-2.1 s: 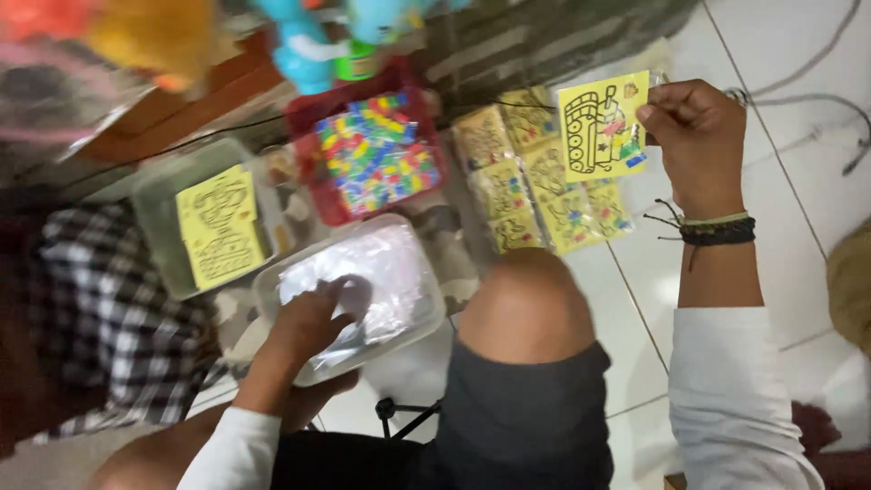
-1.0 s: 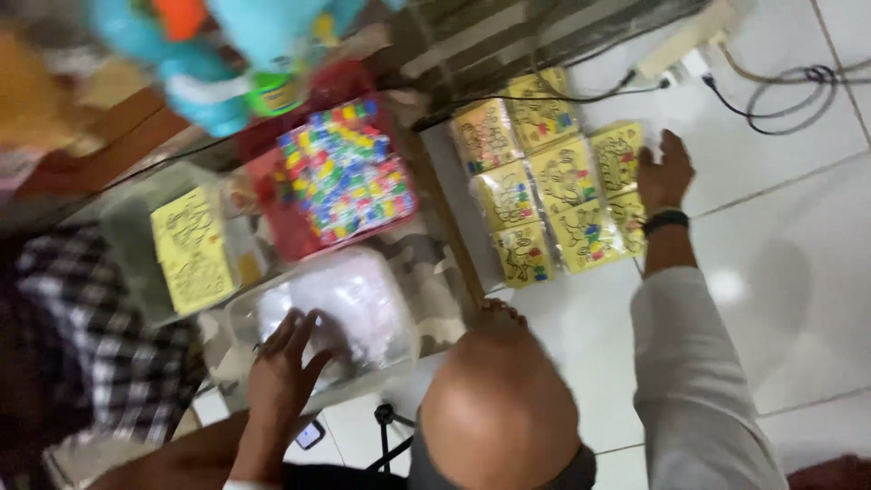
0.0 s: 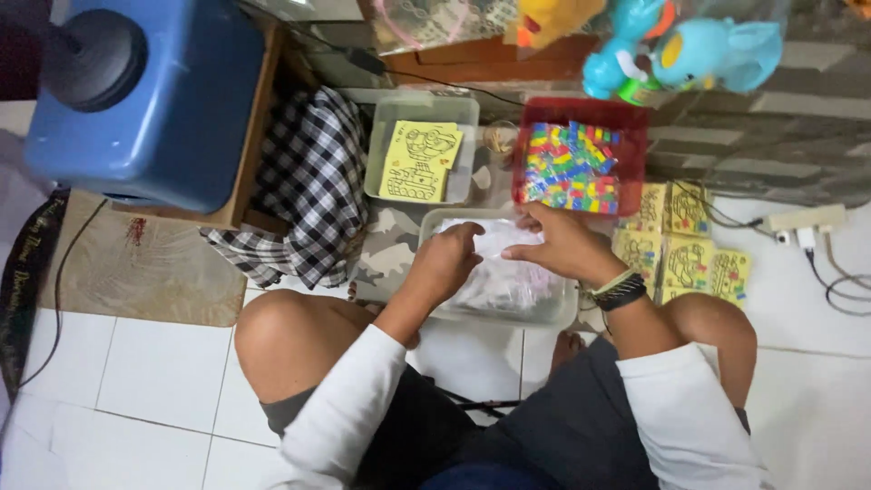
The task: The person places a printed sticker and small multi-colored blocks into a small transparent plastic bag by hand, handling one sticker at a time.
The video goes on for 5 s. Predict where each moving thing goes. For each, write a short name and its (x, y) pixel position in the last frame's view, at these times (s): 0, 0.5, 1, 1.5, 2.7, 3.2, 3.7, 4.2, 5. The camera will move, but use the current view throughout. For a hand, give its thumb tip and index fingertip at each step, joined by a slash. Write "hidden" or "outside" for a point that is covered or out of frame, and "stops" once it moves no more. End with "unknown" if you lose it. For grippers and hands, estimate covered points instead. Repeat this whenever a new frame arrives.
small clear plastic bag: (498, 240) (486, 199) (488, 178) (484, 178) (483, 194) (425, 158) (341, 113) (322, 64) (338, 78)
yellow car sticker: (427, 143) (427, 143) (427, 143) (427, 143) (427, 143) (427, 143) (427, 143) (427, 143) (421, 164)
left hand: (474, 261)/(479, 233) (479, 219)/(486, 200) (465, 194)/(469, 192) (472, 205)/(471, 201) (462, 213)/(463, 201) (411, 158)/(420, 154) (338, 122)/(336, 109) (320, 104)/(317, 91) (333, 103)/(332, 91)
right hand: (507, 257)/(519, 215) (489, 199)/(490, 188) (525, 172)/(535, 149) (491, 197)/(502, 172) (490, 236)/(481, 197) (495, 181)/(491, 175) (434, 156)/(437, 140) (405, 131)/(409, 136) (413, 199)/(404, 150)

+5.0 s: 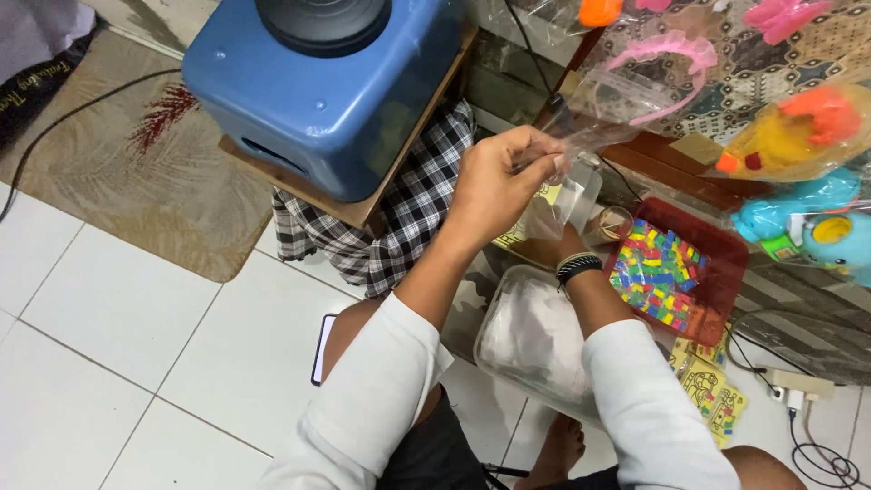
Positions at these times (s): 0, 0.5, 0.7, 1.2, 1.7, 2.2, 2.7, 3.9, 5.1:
small clear plastic bag: (585, 143) (575, 145) (579, 151) (590, 165) (659, 263) (670, 283) (681, 273) (645, 275) (616, 246)
yellow car sticker: (530, 215) (525, 228) (523, 234) (635, 235) (790, 255) (747, 256) (691, 269) (629, 282) (603, 251)
left hand: (563, 163)/(567, 150) (554, 163)/(561, 149) (560, 160)/(564, 146) (583, 189)/(577, 176) (640, 279)/(636, 268) (647, 298)/(655, 282) (637, 291)/(641, 274) (604, 285)/(603, 274) (593, 257)/(595, 246)
right hand: (516, 250)/(522, 198) (532, 221)/(534, 198) (526, 234)/(537, 207) (664, 258)/(685, 235) (791, 289)/outside (783, 279)/(818, 247) (745, 275)/(768, 251) (686, 292)/(691, 288) (647, 280)/(650, 283)

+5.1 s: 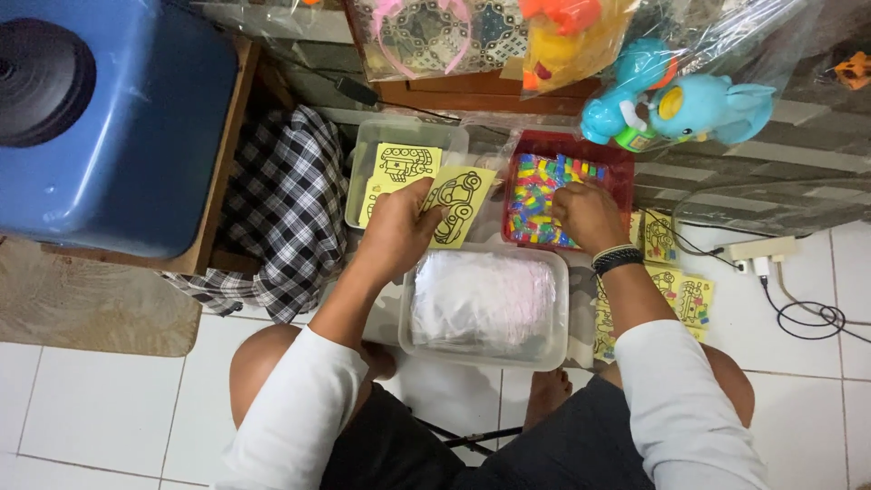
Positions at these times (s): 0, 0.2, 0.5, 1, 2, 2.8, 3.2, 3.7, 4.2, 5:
small clear plastic bag: (460, 197) (461, 195) (457, 190) (497, 210) (509, 216) (437, 156) (415, 147) (425, 145) (486, 190) (510, 218)
yellow car sticker: (456, 206) (457, 205) (451, 201) (491, 218) (501, 227) (434, 169) (412, 162) (422, 158) (480, 197) (507, 226)
small packet of multi-colored blocks: hidden hidden (585, 174) (581, 169) (527, 208) (436, 170) (415, 164) (424, 161) (479, 195) (510, 232)
thin wooden stick: hidden hidden hidden hidden hidden hidden hidden (516, 161) (585, 154) (520, 195)
left hand: (441, 216)/(442, 204) (440, 214)/(440, 201) (440, 210)/(440, 200) (473, 227)/(468, 223) (486, 238)/(489, 229) (424, 185)/(424, 163) (404, 176)/(403, 154) (409, 173)/(410, 153) (458, 207)/(461, 190) (488, 237)/(491, 226)
right hand: (551, 209)/(556, 211) (565, 196)/(570, 197) (586, 178)/(585, 169) (606, 172)/(608, 154) (548, 193)/(539, 176) (500, 172)/(499, 166) (506, 177)/(528, 159) (508, 170)/(501, 163) (622, 156)/(643, 145) (522, 187)/(527, 175)

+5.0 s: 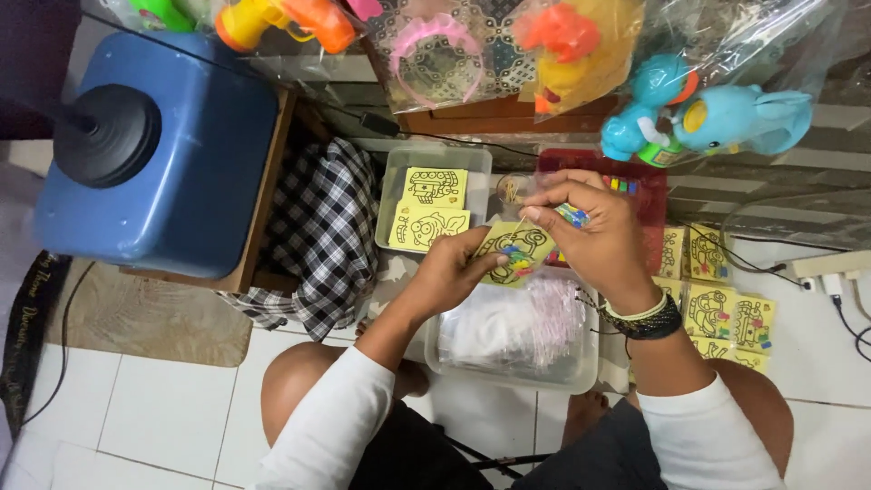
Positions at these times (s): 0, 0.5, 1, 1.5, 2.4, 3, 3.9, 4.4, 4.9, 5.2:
small clear plastic bag: (517, 244) (510, 241) (514, 242) (501, 236) (494, 226) (492, 230) (484, 233) (484, 235) (493, 243) (492, 235)
yellow car sticker: (514, 252) (507, 250) (511, 251) (501, 248) (494, 244) (492, 244) (483, 236) (484, 235) (493, 243) (492, 235)
small packet of multi-colored blocks: (517, 257) (512, 258) (516, 258) hidden hidden (484, 267) hidden hidden (498, 271) (495, 264)
left hand: (499, 261)/(502, 251) (500, 247)/(494, 256) (499, 248)/(499, 255) (493, 236)/(498, 218) (463, 214)/(458, 182) (481, 231)/(488, 212) (467, 229)/(471, 211) (461, 220)/(461, 216) stops
right hand: (526, 214)/(529, 203) (535, 223)/(529, 200) (537, 223)/(541, 216) (520, 244)/(522, 241) (534, 211)/(525, 227) (535, 200)/(524, 197) (519, 226)/(517, 210) (514, 217)/(517, 216) (529, 211)/(529, 211) (527, 213)/(532, 199)

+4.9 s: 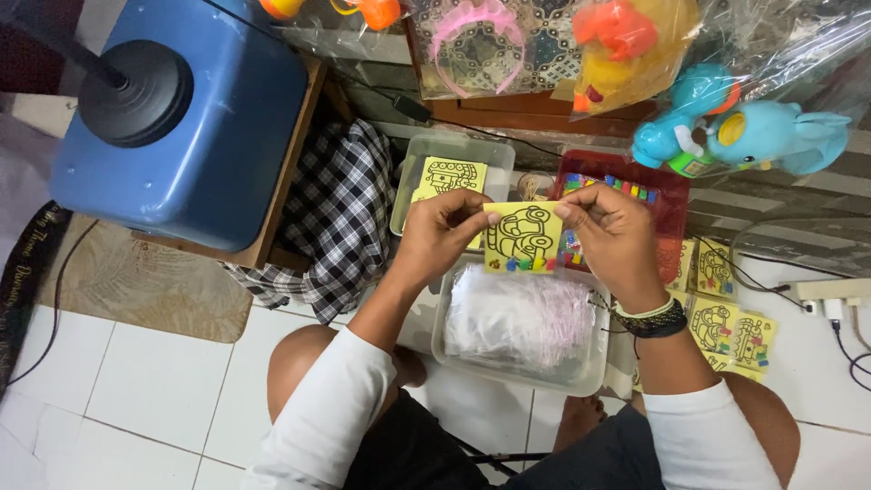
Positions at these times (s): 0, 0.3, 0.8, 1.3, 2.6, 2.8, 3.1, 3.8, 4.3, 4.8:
small clear plastic bag: (523, 235) (521, 227) (527, 218) (784, 261) (748, 379) (748, 379) (748, 379) hidden hidden hidden
yellow car sticker: (523, 235) (521, 227) (527, 218) (784, 261) (748, 379) (748, 379) (748, 379) hidden hidden hidden
small packet of multi-colored blocks: (524, 264) (521, 257) (533, 251) (766, 299) (720, 399) (720, 399) hidden hidden hidden hidden
left hand: (494, 218)/(492, 212) (491, 214)/(487, 211) (495, 210)/(488, 203) (500, 311)/(510, 278) (484, 322)/(494, 294) (472, 318)/(470, 289) (485, 312)/(480, 298) (489, 313)/(500, 283) (486, 312)/(488, 279) (490, 313)/(500, 304)
right hand: (560, 206)/(559, 205) (557, 208)/(564, 193) (560, 207)/(569, 191) (805, 271)/(826, 253) (758, 385)/(768, 382) (757, 398)/(759, 392) (775, 363)/(780, 358) (515, 339)/(518, 285) (558, 298)/(550, 290) (525, 326)/(524, 274)

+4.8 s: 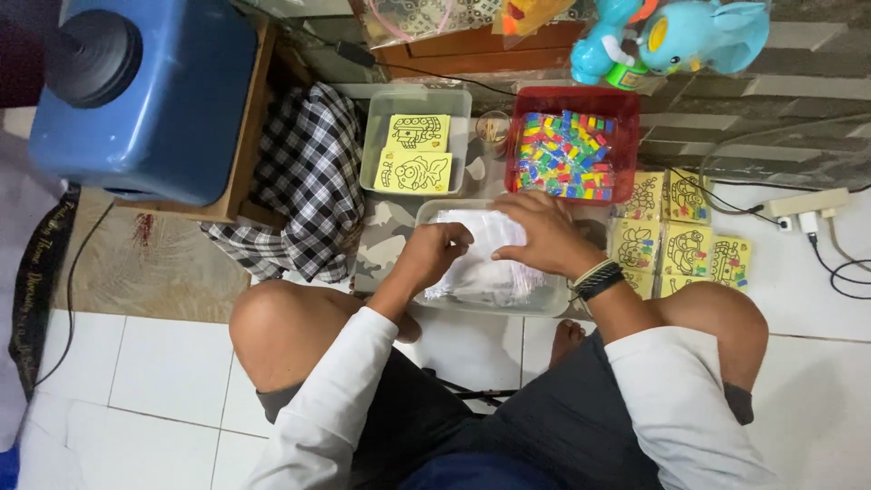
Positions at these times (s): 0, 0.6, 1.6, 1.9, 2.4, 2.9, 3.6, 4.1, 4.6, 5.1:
small clear plastic bag: (483, 234) (523, 223) (458, 137) (456, 140) (455, 150) (375, 79) (335, 67) (432, 151) (486, 152) (481, 160)
yellow fish sticker: (414, 171) (414, 171) (414, 171) (414, 171) (414, 171) (414, 171) (413, 164) (535, 99) (549, 85) (527, 95)
left hand: (461, 251)/(470, 242) (457, 259)/(462, 249) (454, 164)/(454, 157) (453, 169)/(452, 163) (452, 180)/(452, 173) (370, 124)/(368, 113) (338, 107)/(333, 103) (421, 151)/(420, 151) (485, 174)/(482, 171) (466, 174)/(473, 159)
right hand: (494, 257)/(490, 210) (545, 183)/(542, 177) (470, 147)/(479, 108) (453, 157)/(455, 118) (452, 158)/(449, 148) (436, 162)/(430, 144) (444, 163)/(438, 158) (545, 143)/(592, 52) (556, 127)/(612, 52) (546, 118)/(583, 52)

